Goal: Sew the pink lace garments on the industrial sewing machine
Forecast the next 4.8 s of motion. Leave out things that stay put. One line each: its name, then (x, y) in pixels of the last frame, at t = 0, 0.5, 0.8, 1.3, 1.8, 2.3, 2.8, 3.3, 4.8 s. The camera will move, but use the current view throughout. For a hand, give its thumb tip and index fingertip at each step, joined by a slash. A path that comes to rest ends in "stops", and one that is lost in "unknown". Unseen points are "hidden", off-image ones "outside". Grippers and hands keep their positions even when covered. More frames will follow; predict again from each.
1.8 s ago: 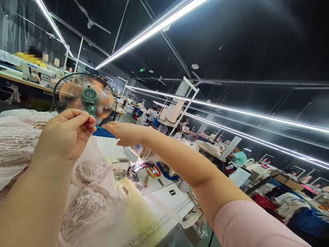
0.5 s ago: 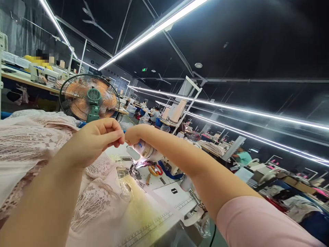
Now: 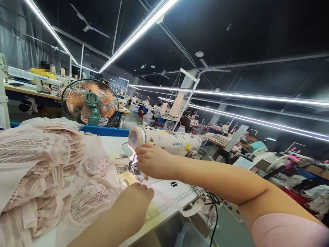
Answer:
red and orange scissors: (155, 164) (155, 164) (155, 164) (155, 164) (155, 164) (155, 164) (155, 164) (155, 164) (159, 219)
pale pink elastic strip: hidden hidden hidden hidden hidden (194, 198) (185, 193) (165, 185) (195, 201)
thin sewing thread: (144, 175) (123, 189) (115, 167) (130, 163) (128, 167) (133, 183) (157, 179) (139, 181) (142, 181)
left hand: (142, 203)/(146, 207) (118, 190)/(112, 191) (111, 177)/(106, 179) (134, 158)/(131, 160) (128, 174)/(125, 173) (134, 199)/(129, 211) (155, 189)/(159, 189) (139, 185)/(135, 190) (146, 181)/(136, 187)
right hand: (142, 168)/(144, 171) (138, 204)/(135, 199) (127, 177)/(122, 172) (133, 178)/(130, 170) (135, 183)/(130, 176) (131, 175)/(129, 174) (151, 197)/(150, 201) (152, 179)/(150, 183) (175, 201)/(153, 221)

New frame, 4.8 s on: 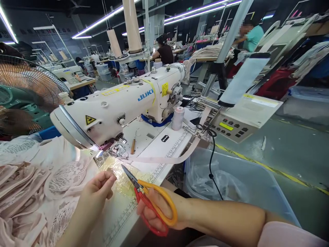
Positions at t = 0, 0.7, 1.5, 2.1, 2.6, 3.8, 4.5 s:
red and orange scissors: (149, 199) (145, 133) (150, 133) stops
thin sewing thread: (115, 175) (106, 169) (102, 167) (107, 163) (106, 155) (110, 153) (109, 155)
left hand: (117, 175)/(112, 184) (107, 168)/(107, 174) (104, 169)/(106, 172) (102, 171)/(106, 176) unknown
right hand: (153, 188)/(139, 213) (143, 133)/(146, 131) (97, 169)/(103, 168) (114, 161)/(115, 163) (115, 156)/(113, 159) (116, 154)/(116, 153) (114, 156)/(115, 157)

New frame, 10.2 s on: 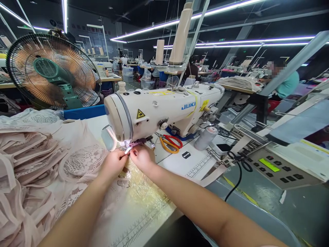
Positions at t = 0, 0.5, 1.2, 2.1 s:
left hand: (127, 156)/(129, 160) (127, 157)/(128, 160) (127, 156)/(127, 161) (126, 154)/(129, 154)

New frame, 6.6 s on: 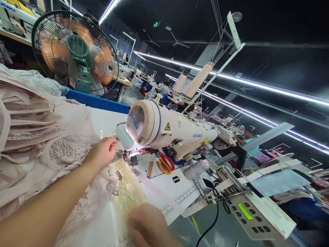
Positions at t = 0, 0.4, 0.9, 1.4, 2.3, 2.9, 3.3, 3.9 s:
pale pink elastic strip: (169, 200) (169, 200) (169, 200) (169, 200) (169, 200) (169, 200) (169, 200) (153, 187)
thin sewing thread: (117, 141) (120, 145) (122, 150) (121, 150) (119, 147) (119, 143) (120, 147) (116, 142)
left hand: (111, 147)/(115, 147) (113, 148)/(116, 150) (116, 153)/(120, 154) (117, 155)/(121, 155) (117, 154)/(119, 152) (115, 147)/(119, 148) (115, 152)/(120, 153) (109, 144)/(113, 145)
right hand: (134, 233)/(130, 220) (133, 234)/(130, 226) (135, 232)/(130, 225) (133, 230)/(129, 224) (133, 231)/(128, 227) (132, 228)/(126, 227) (128, 225)/(123, 223) (152, 182)/(146, 180)

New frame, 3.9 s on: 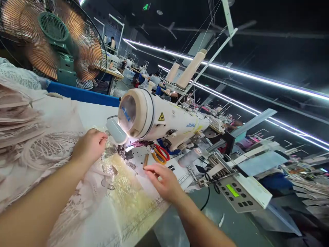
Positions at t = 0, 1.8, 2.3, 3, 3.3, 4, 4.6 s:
wooden-handled awl: (146, 160) (141, 159) (148, 162) (154, 162) (154, 157) (148, 156) (148, 157)
thin sewing thread: (108, 138) (109, 138) (118, 147) hidden hidden (106, 138) (105, 135)
left hand: (100, 140)/(105, 141) (105, 141)/(106, 140) (116, 152)/(114, 153) (113, 145)/(109, 147) (103, 137)/(103, 135) (102, 138)/(105, 141) (100, 136)/(103, 135)
right hand: (148, 174)/(142, 173) (139, 160)/(133, 160) (144, 162)/(137, 159) (154, 161)/(146, 159) (152, 156)/(146, 154) (146, 157)/(143, 152) (145, 156)/(142, 152)

